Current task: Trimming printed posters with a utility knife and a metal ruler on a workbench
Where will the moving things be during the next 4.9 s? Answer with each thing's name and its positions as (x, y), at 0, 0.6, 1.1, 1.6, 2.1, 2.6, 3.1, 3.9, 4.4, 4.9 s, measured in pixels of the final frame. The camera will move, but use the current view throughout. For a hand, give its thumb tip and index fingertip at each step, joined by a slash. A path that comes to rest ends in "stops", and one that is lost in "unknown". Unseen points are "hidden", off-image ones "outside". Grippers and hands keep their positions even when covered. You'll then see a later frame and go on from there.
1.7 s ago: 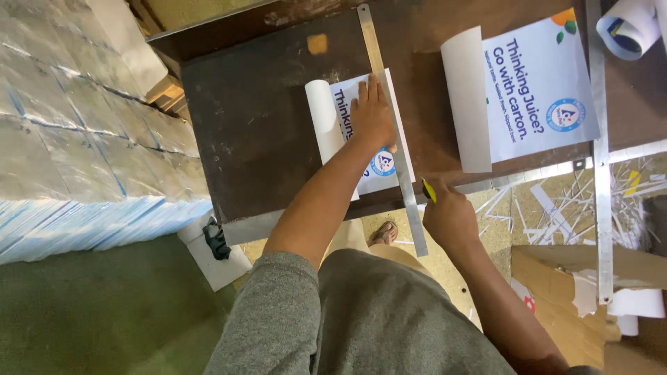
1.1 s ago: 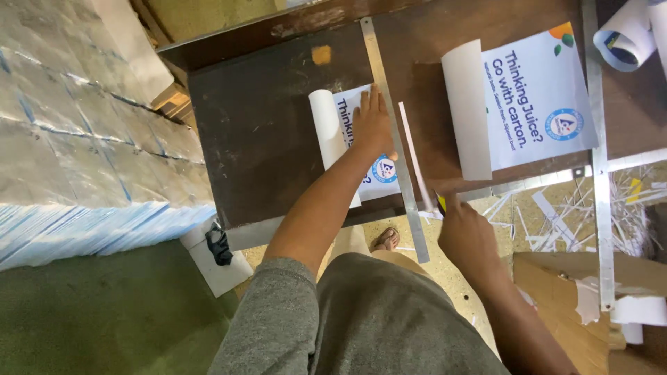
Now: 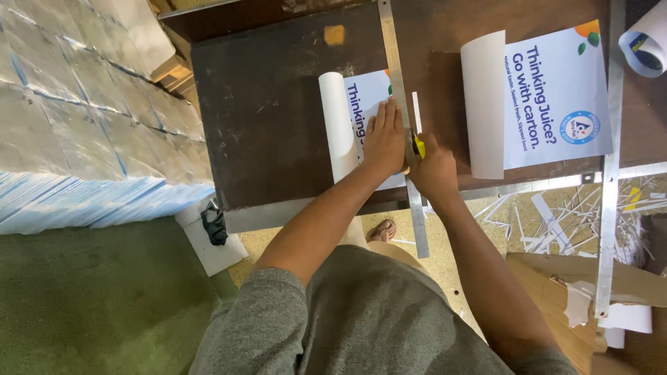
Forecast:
yellow utility knife: (419, 147) (428, 196) (433, 212) (455, 188) (425, 212) (454, 201) (492, 171) hidden hidden (607, 340)
short steel ruler: (403, 129) (406, 132) (405, 130) (406, 132) (410, 121) (449, 123) (448, 142) (432, 158) stops
curled juice poster: (363, 132) (363, 130) (363, 132) (360, 133) (334, 146) (270, 133) (379, 105) (455, 84) (498, 62) outside
curled juice poster: (535, 100) (535, 100) (535, 100) (535, 100) (535, 100) (535, 100) (535, 100) (535, 100) (537, 111) outside
left hand: (398, 147)/(398, 107) (402, 163)/(398, 108) (406, 168)/(397, 107) (390, 181)/(385, 116) (308, 171)/(286, 158) (293, 157)/(268, 147) (394, 137)/(364, 117) (445, 105)/(409, 99) (477, 106)/(470, 88) outside
right hand: (418, 158)/(418, 139) (428, 207)/(427, 190) (437, 218)/(435, 203) (440, 192)/(452, 188) (420, 218)/(428, 210) (445, 206)/(459, 202) (464, 170)/(488, 165) unknown

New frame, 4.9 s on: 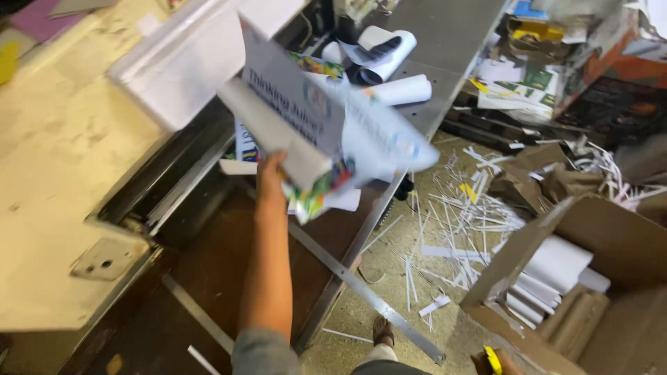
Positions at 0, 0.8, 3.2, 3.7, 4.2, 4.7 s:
yellow utility knife: (493, 360) (532, 366) outside outside outside outside
curled juice poster: (287, 115) (297, 137) hidden hidden hidden hidden
curled juice poster: (370, 141) (319, 181) stops
long rolled juice poster sheet: hidden hidden outside (565, 357) outside outside
left hand: (283, 154)/(284, 147) (394, 145)/(394, 143) outside/(471, 363) (507, 370)/outside (493, 372)/outside outside
right hand: (472, 353)/(480, 361) (519, 360)/(529, 366) outside outside outside outside

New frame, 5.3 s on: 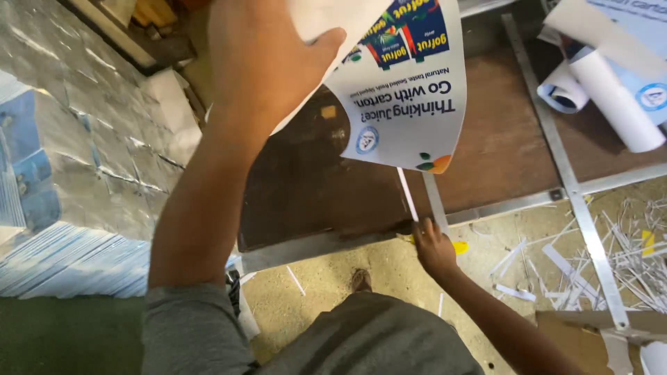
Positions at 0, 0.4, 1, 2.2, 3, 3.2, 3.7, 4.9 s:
yellow utility knife: (438, 244) (455, 317) (465, 251) (523, 269) (450, 259) (437, 255) (444, 239) (442, 238)
short steel ruler: (430, 187) (430, 187) (441, 211) (498, 180) (417, 168) (407, 164) (408, 163) (410, 169)
long rolled juice poster sheet: (365, 73) (360, 102) (357, 122) (480, 135) (456, 146) (449, 142) (447, 146) (444, 152)
right hand: (419, 242)/(418, 228) (468, 336)/(461, 330) (438, 243)/(455, 231) (508, 262)/(521, 258) (437, 253)/(448, 246) (423, 250)/(437, 243) (431, 236)/(428, 240) (427, 234)/(428, 240)

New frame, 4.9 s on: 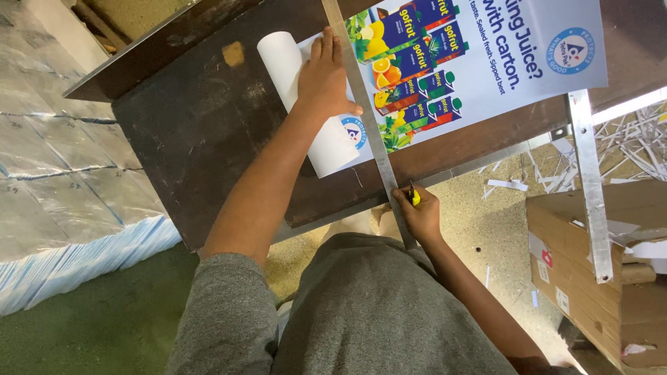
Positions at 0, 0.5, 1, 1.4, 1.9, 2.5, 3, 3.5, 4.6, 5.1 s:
yellow utility knife: (414, 196) (415, 196) (415, 195) (414, 194) (404, 65) (359, 30) (364, 54) (407, 177) (403, 200) (407, 203)
short steel ruler: (368, 115) (368, 114) (369, 114) (368, 115) (368, 117) (376, 116) (374, 118) (376, 115) (378, 100) (375, 109)
long rolled juice poster sheet: (417, 75) (416, 75) (416, 75) (417, 73) (426, 64) (426, 57) (427, 57) (326, 100) (331, 95) (334, 92)
left hand: (362, 111)/(337, 36) (362, 111)/(336, 35) (362, 111)/(337, 36) (363, 111)/(337, 36) (363, 104)/(336, 39) (364, 71)/(345, 38) (353, 67)/(344, 35) (368, 114)/(344, 37) (374, 110)/(353, 29) (365, 106)/(350, 32)
right hand: (396, 192)/(398, 199) (397, 191)/(398, 199) (397, 191)/(399, 200) (400, 192)/(408, 204) (399, 82)/(404, 67) (363, 44)/(362, 19) (366, 70)/(365, 51) (413, 186)/(408, 167) (401, 207)/(409, 178) (399, 210)/(408, 183)

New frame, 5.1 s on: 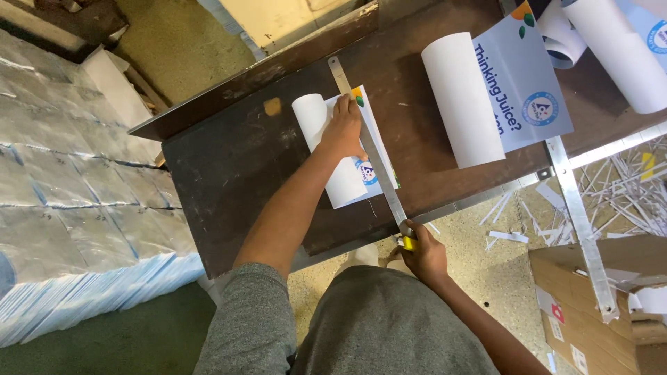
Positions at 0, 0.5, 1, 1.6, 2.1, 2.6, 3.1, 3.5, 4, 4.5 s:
yellow utility knife: (409, 243) (405, 239) (404, 239) (402, 240) (404, 240) (403, 240) (403, 239) (423, 168) (372, 90) (371, 93)
short steel ruler: (376, 161) (378, 154) (377, 151) (376, 150) (377, 150) (376, 149) (377, 148) (379, 161) (383, 161) (385, 160)
left hand: (368, 159)/(354, 103) (373, 158)/(355, 105) (373, 158)/(354, 105) (374, 157)/(355, 100) (374, 158)/(354, 101) (374, 158)/(354, 101) (376, 165)/(354, 99) (376, 163)/(355, 102) (383, 161)/(359, 102) (378, 155)/(359, 101)
right hand: (402, 250)/(408, 224) (401, 244)/(407, 222) (400, 244)/(406, 223) (400, 244)/(406, 223) (400, 245)/(406, 223) (399, 245)/(406, 223) (398, 242)/(406, 221) (409, 170)/(423, 163) (374, 99)/(377, 91) (374, 100)/(371, 88)

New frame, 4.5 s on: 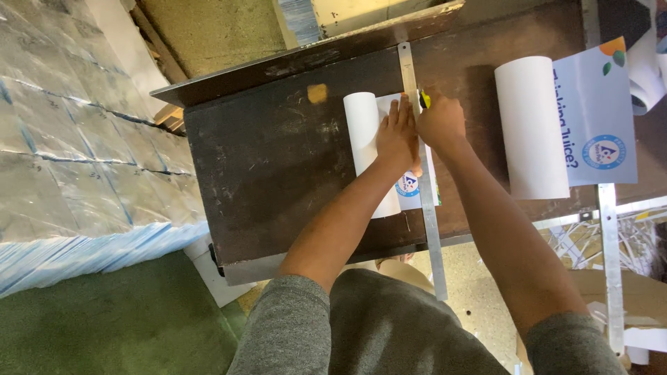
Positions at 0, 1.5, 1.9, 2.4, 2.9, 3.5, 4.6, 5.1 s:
yellow utility knife: (424, 100) (440, 223) (451, 225) (446, 241) (442, 256) (489, 282) hidden (542, 369)
short steel ruler: (423, 173) (420, 166) (418, 168) (421, 171) (419, 176) (456, 180) hidden (652, 279)
long rolled juice poster sheet: (388, 154) (383, 150) (384, 148) (380, 148) (378, 160) (302, 180) outside outside
curled juice poster: (564, 121) (564, 121) (564, 121) (564, 121) (564, 121) (564, 121) (542, 117) (662, 97)
left hand: (417, 166)/(409, 106) (414, 171)/(406, 101) (414, 170)/(406, 104) (414, 176)/(407, 105) (379, 168)/(358, 122) (300, 188)/(278, 164) (545, 122)/(497, 78) (602, 89)/(571, 71)
right hand: (427, 109)/(425, 94) (444, 235)/(439, 214) (452, 235)/(449, 212) (478, 268)/(471, 259) (428, 259)/(441, 244) (488, 274)/(502, 256) unknown

